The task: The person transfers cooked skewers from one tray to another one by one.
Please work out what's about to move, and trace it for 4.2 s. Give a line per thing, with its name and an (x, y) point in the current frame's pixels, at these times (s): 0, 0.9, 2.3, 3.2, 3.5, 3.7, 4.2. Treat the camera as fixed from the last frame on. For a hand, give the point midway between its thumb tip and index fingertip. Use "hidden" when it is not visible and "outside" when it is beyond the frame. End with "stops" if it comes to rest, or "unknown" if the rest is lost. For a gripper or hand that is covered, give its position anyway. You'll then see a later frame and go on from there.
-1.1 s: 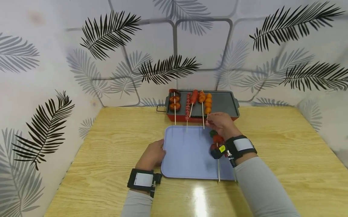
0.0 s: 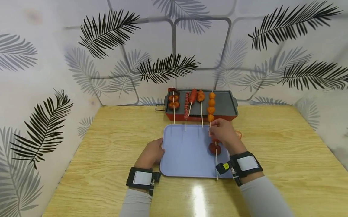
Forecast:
skewer of four orange balls: (211, 110) (215, 118) (210, 132) (206, 139) (203, 142) stops
right hand: (208, 125) (212, 134) (210, 147) (207, 153) (206, 155) (207, 155) (205, 148)

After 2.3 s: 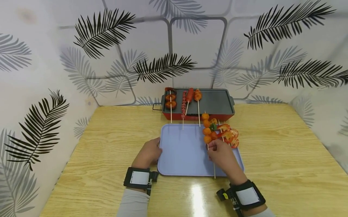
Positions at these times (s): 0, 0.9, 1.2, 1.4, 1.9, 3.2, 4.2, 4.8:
skewer of four orange balls: (207, 131) (203, 138) (201, 141) stops
right hand: (207, 146) (204, 151) (203, 154) (204, 154) (203, 147) (224, 134) (235, 144) (234, 146)

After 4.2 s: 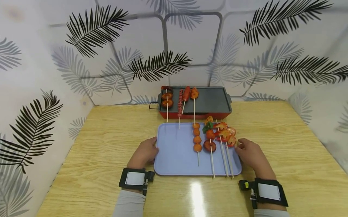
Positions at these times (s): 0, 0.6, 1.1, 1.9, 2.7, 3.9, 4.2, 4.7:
chicken wing skewer: (195, 95) (195, 95) (195, 95) (195, 95) (195, 95) (196, 94) (200, 94) (205, 87)
left hand: (159, 140) (160, 140) (160, 140) (178, 136) (201, 109) (194, 118) (194, 118) (199, 119)

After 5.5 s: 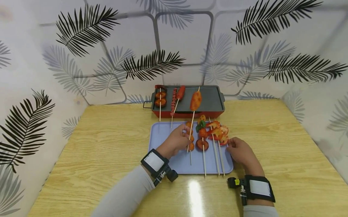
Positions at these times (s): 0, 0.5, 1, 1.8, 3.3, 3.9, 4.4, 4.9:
chicken wing skewer: (196, 101) (193, 108) (191, 121) (182, 130) (186, 133) stops
left hand: (191, 135) (188, 142) (181, 153) (181, 158) (186, 160) (188, 152) (185, 147) (182, 138)

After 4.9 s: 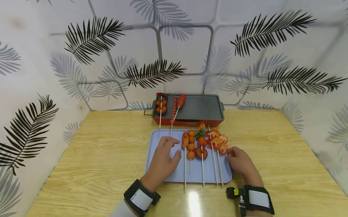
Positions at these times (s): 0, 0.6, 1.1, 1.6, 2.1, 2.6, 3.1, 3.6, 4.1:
thick red sausage skewer: (182, 101) (182, 101) (182, 101) (181, 100) (181, 101) (182, 103) (180, 104) (176, 100) (179, 91)
left hand: (181, 144) (181, 128) (179, 112) (176, 113) (178, 114) (175, 115) (176, 118) stops

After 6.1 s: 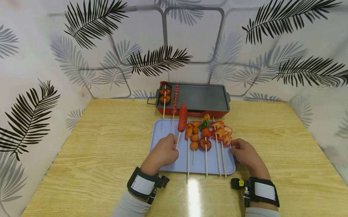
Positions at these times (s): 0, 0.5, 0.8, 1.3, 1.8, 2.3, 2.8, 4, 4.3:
thick red sausage skewer: (183, 119) (181, 128) (182, 131) (180, 131) (176, 132) stops
left hand: (175, 145) (175, 151) (176, 152) (176, 150) (177, 149) (178, 137) (177, 124) (176, 116) (175, 118)

